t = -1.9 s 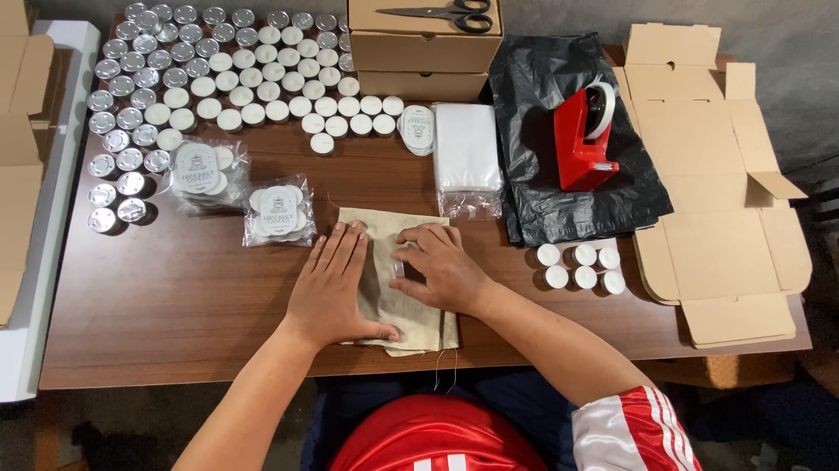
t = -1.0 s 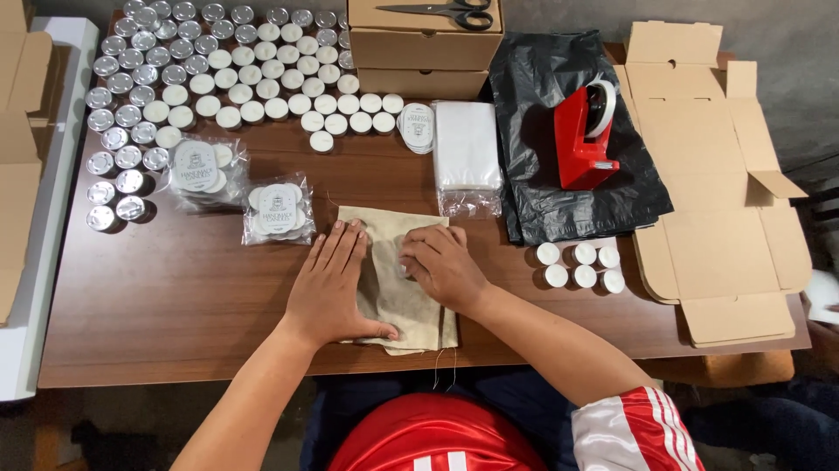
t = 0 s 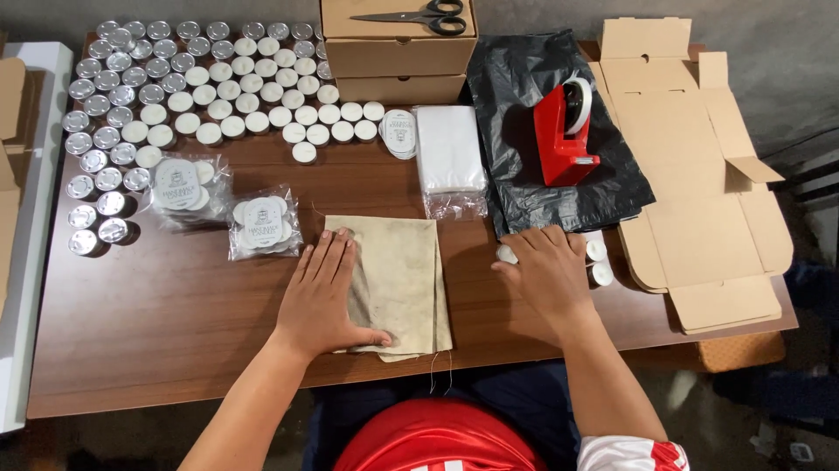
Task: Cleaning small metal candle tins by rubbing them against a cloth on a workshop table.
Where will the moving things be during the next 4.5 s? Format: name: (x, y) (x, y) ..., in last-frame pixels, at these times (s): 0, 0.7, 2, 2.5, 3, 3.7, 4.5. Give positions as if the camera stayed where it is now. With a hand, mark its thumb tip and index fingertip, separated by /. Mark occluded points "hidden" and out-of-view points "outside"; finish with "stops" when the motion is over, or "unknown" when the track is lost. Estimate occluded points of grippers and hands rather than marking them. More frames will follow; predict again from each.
white tealight candle in metal tin: (304, 153) (304, 153) (304, 153) (384, 295) (389, 273) (401, 261) (390, 287)
left hand: (390, 347)/(353, 246) (356, 246)/(337, 212) (399, 331)/(374, 257) (400, 344)/(365, 251) stops
right hand: (494, 267)/(506, 242) (420, 321)/(420, 298) (417, 310)/(417, 285) (382, 310)/(374, 283) (385, 287)/(381, 259) (397, 273)/(391, 248) (387, 301)/(383, 272)

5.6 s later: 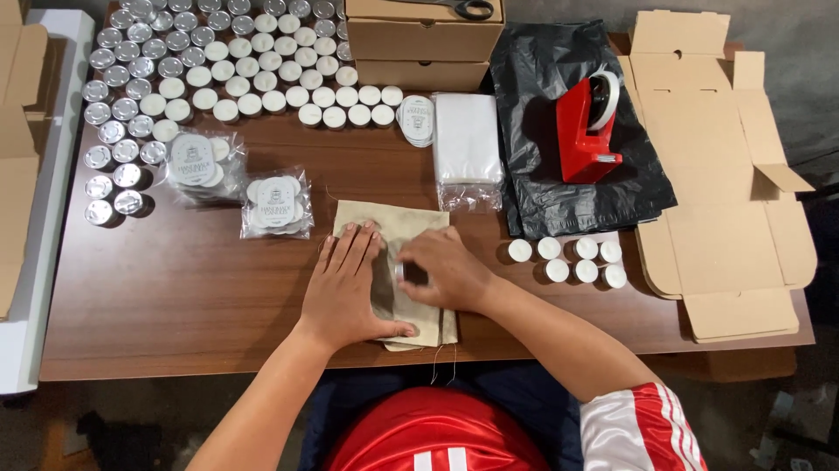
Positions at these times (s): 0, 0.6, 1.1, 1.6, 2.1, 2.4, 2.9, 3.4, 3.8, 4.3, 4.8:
white tealight candle in metal tin: (400, 272) (404, 261) (403, 258) (401, 261) (401, 302) (403, 267) (396, 308) (407, 254) (401, 280) (400, 283) (402, 260)
right hand: (400, 286)/(401, 260) (400, 271)/(403, 250) (398, 263)/(400, 248) (397, 263)/(396, 250) (391, 310)/(396, 291) (403, 257)/(397, 254) (395, 320)/(395, 302) (402, 259)/(401, 242) (397, 290)/(395, 265) (394, 297)/(399, 273) (397, 272)/(400, 247)

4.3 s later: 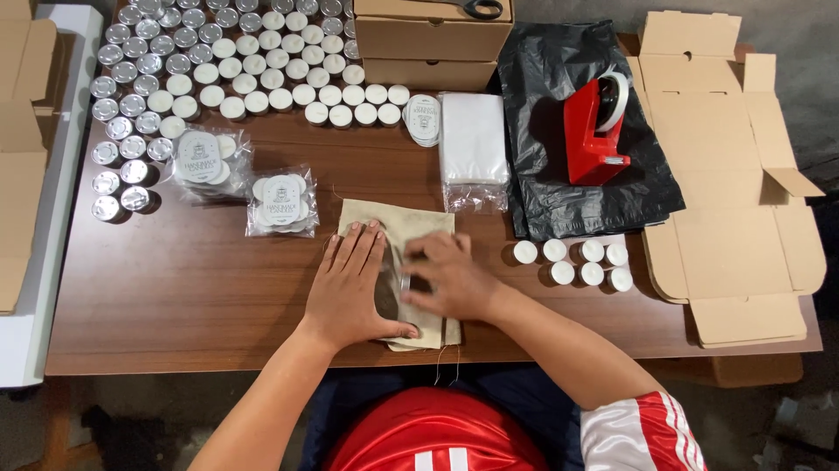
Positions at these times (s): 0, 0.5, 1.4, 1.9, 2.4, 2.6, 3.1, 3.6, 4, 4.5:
white tealight candle in metal tin: (404, 283) (406, 260) (400, 302) (401, 266) (404, 279) (400, 268) (406, 273) (400, 301) (405, 275) (400, 282)
right hand: (397, 297)/(403, 272) (401, 271)/(404, 247) (398, 318)/(399, 291) (397, 282)/(400, 254) (405, 274)/(395, 266) (397, 281)/(397, 255) (408, 263)/(399, 259) (397, 312)/(403, 289) (404, 267)/(406, 264) (398, 289)/(395, 274)

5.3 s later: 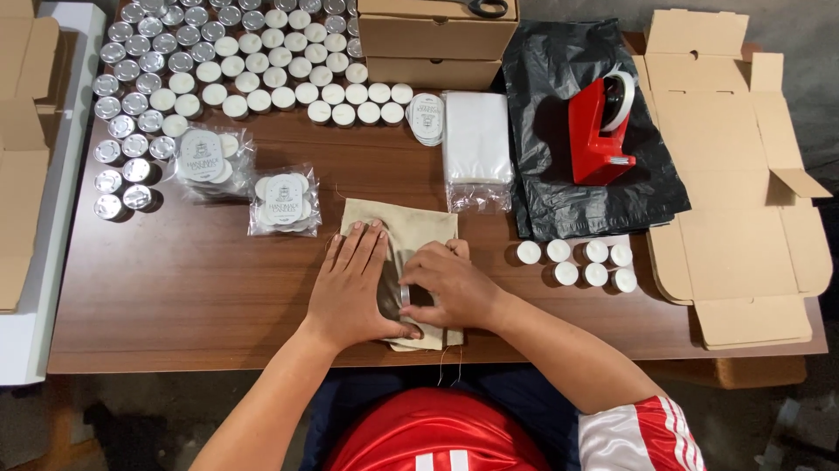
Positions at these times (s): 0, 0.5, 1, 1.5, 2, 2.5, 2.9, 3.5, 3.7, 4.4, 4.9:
white tealight candle in metal tin: (405, 296) (404, 254) (406, 250) (403, 247) (405, 269) (405, 270) (406, 258) (409, 261) (406, 260) (412, 275) (405, 280)
right hand: (399, 311)/(406, 285) (403, 266)/(406, 240) (406, 261)/(407, 239) (404, 253)/(400, 239) (402, 277)/(404, 262) (398, 280)/(408, 259) (401, 265)/(406, 247) (408, 266)/(405, 253) (397, 271)/(403, 247) (409, 262)/(411, 264) (399, 292)/(406, 272)

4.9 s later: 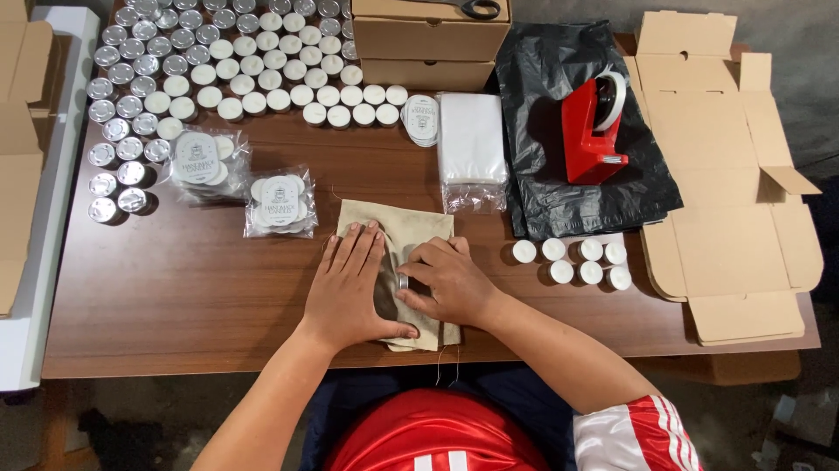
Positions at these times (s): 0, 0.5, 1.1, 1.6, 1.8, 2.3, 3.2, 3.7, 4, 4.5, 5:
white tealight candle in metal tin: (402, 280) (403, 274) (404, 269) (400, 282) (405, 263) (407, 270) (409, 254) (412, 262) (407, 259) (408, 264) (406, 277)
right hand: (396, 292)/(403, 273) (395, 287)/(407, 265) (398, 282)/(402, 257) (394, 294)/(397, 267) (402, 268)/(402, 254) (402, 277)/(406, 261) (403, 259)/(404, 245) (409, 255)/(404, 245) (400, 269)/(403, 245) (405, 260)/(402, 252) (399, 285)/(403, 268)

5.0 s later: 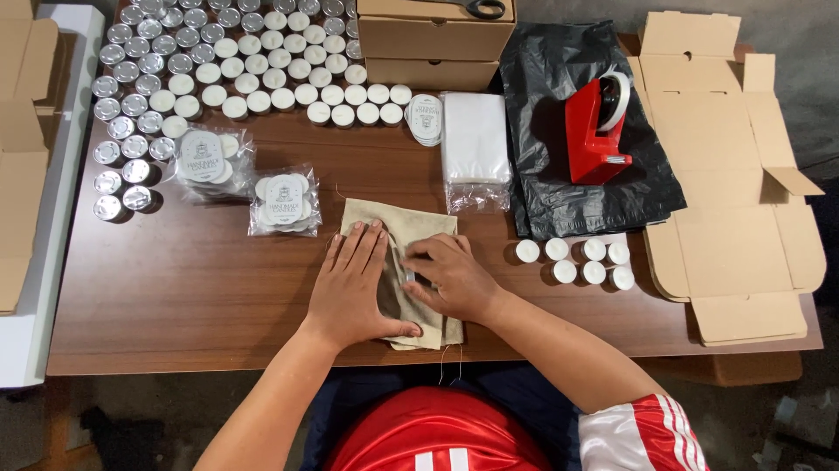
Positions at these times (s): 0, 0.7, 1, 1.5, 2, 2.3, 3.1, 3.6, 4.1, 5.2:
white tealight candle in metal tin: (409, 276) (406, 278) (411, 265) (415, 265) (410, 257) (409, 258) (409, 261) (409, 257) (408, 259) (418, 252)
right hand: (402, 284)/(406, 267) (400, 281)/(401, 265) (402, 278)/(405, 253) (406, 265)/(410, 254) (405, 261)/(410, 249) (399, 273)/(405, 246) (401, 270)/(404, 253) (398, 269)/(407, 245) (400, 272)/(408, 248) (414, 265)/(407, 233)

